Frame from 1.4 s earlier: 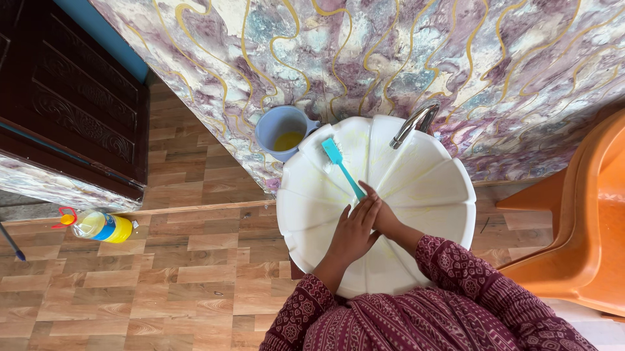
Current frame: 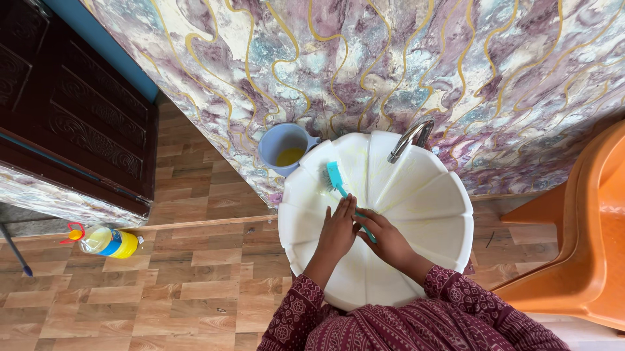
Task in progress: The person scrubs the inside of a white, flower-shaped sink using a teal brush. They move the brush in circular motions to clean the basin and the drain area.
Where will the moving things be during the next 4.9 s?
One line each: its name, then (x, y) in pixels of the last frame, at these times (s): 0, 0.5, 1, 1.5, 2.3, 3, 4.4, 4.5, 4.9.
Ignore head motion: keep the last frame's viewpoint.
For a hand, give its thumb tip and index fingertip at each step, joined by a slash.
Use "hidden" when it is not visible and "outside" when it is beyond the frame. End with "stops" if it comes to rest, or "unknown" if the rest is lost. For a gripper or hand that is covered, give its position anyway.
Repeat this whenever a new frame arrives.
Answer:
teal scrub brush: (347, 198) (362, 193) (362, 208) (368, 215) (372, 214) (376, 192) (376, 199) (393, 189) (397, 196)
left hand: (358, 224)/(352, 198) (367, 246)/(364, 213) (375, 257)/(380, 226) (381, 257)/(382, 233) (396, 268)/(381, 232) (391, 249)/(376, 216) (392, 260)/(376, 219) (389, 253)/(373, 216) (394, 265)/(380, 224)
right hand: (361, 236)/(355, 219) (368, 232)/(363, 216) (372, 241)/(368, 226) (373, 249)/(370, 239) (375, 249)/(374, 239) (375, 235)/(373, 223) (373, 233)/(374, 228) (375, 227)/(377, 222) (379, 239)/(383, 233)

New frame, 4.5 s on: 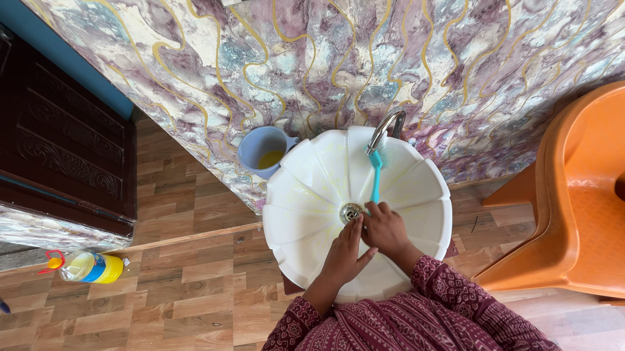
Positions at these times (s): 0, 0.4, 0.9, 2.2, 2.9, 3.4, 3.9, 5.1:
teal scrub brush: (376, 185) (380, 192) (385, 196) (385, 215) (358, 237) (316, 223) (316, 207) (373, 232)
left hand: (378, 248)/(359, 213) (383, 260)/(365, 220) (391, 257)/(372, 221) (419, 239)/(393, 215) (391, 254)/(380, 250) (358, 244)/(350, 241) (345, 240)/(338, 235) (414, 231)/(407, 236)
right hand: (362, 224)/(363, 219) (367, 236)/(370, 229) (373, 240)/(376, 233) (404, 237)/(391, 217) (381, 258)/(372, 247) (351, 241)/(333, 222) (344, 237)/(330, 219) (403, 238)/(380, 232)

